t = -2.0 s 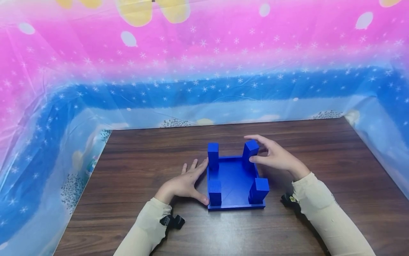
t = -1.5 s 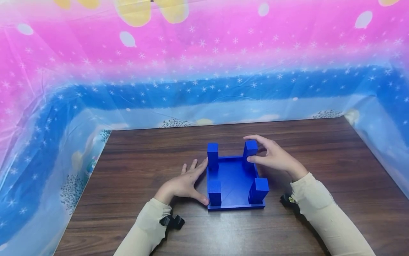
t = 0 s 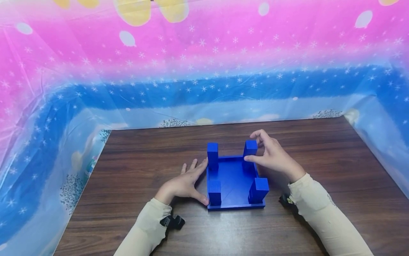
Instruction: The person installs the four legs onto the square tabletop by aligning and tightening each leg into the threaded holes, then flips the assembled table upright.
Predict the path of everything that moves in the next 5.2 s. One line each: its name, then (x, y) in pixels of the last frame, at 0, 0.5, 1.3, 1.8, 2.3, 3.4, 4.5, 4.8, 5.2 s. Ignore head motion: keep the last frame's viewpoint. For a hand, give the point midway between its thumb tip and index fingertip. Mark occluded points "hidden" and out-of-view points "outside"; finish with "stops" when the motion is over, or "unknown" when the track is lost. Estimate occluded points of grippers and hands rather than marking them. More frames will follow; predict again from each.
blue square tabletop with attached legs: (234, 182) (234, 182) (234, 182) (234, 182) (234, 183) (236, 184) (233, 167) stops
blue rectangular table leg: (249, 154) (250, 154) (249, 155) (249, 155) (250, 154) (248, 151) (243, 145) (242, 145) hidden
right hand: (243, 148) (242, 145) (255, 180) (252, 198) (254, 198) (252, 181) (250, 146) (249, 144) (250, 142)

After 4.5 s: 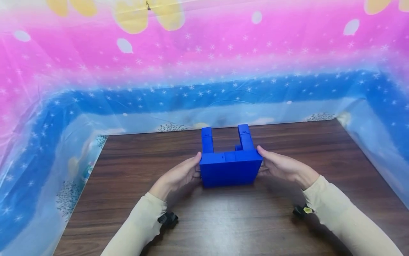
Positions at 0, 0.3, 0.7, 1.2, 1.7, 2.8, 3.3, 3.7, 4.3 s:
blue square tabletop with attached legs: (230, 170) (230, 169) (229, 168) (229, 168) (229, 168) (229, 167) (230, 164) (232, 162) (231, 158)
left hand: (203, 154) (203, 152) (202, 151) (197, 159) (200, 166) (202, 163) (200, 160) (199, 157) (198, 155)
right hand: (246, 148) (246, 147) (246, 145) (253, 148) (248, 163) (247, 158) (251, 156) (254, 152) (251, 151)

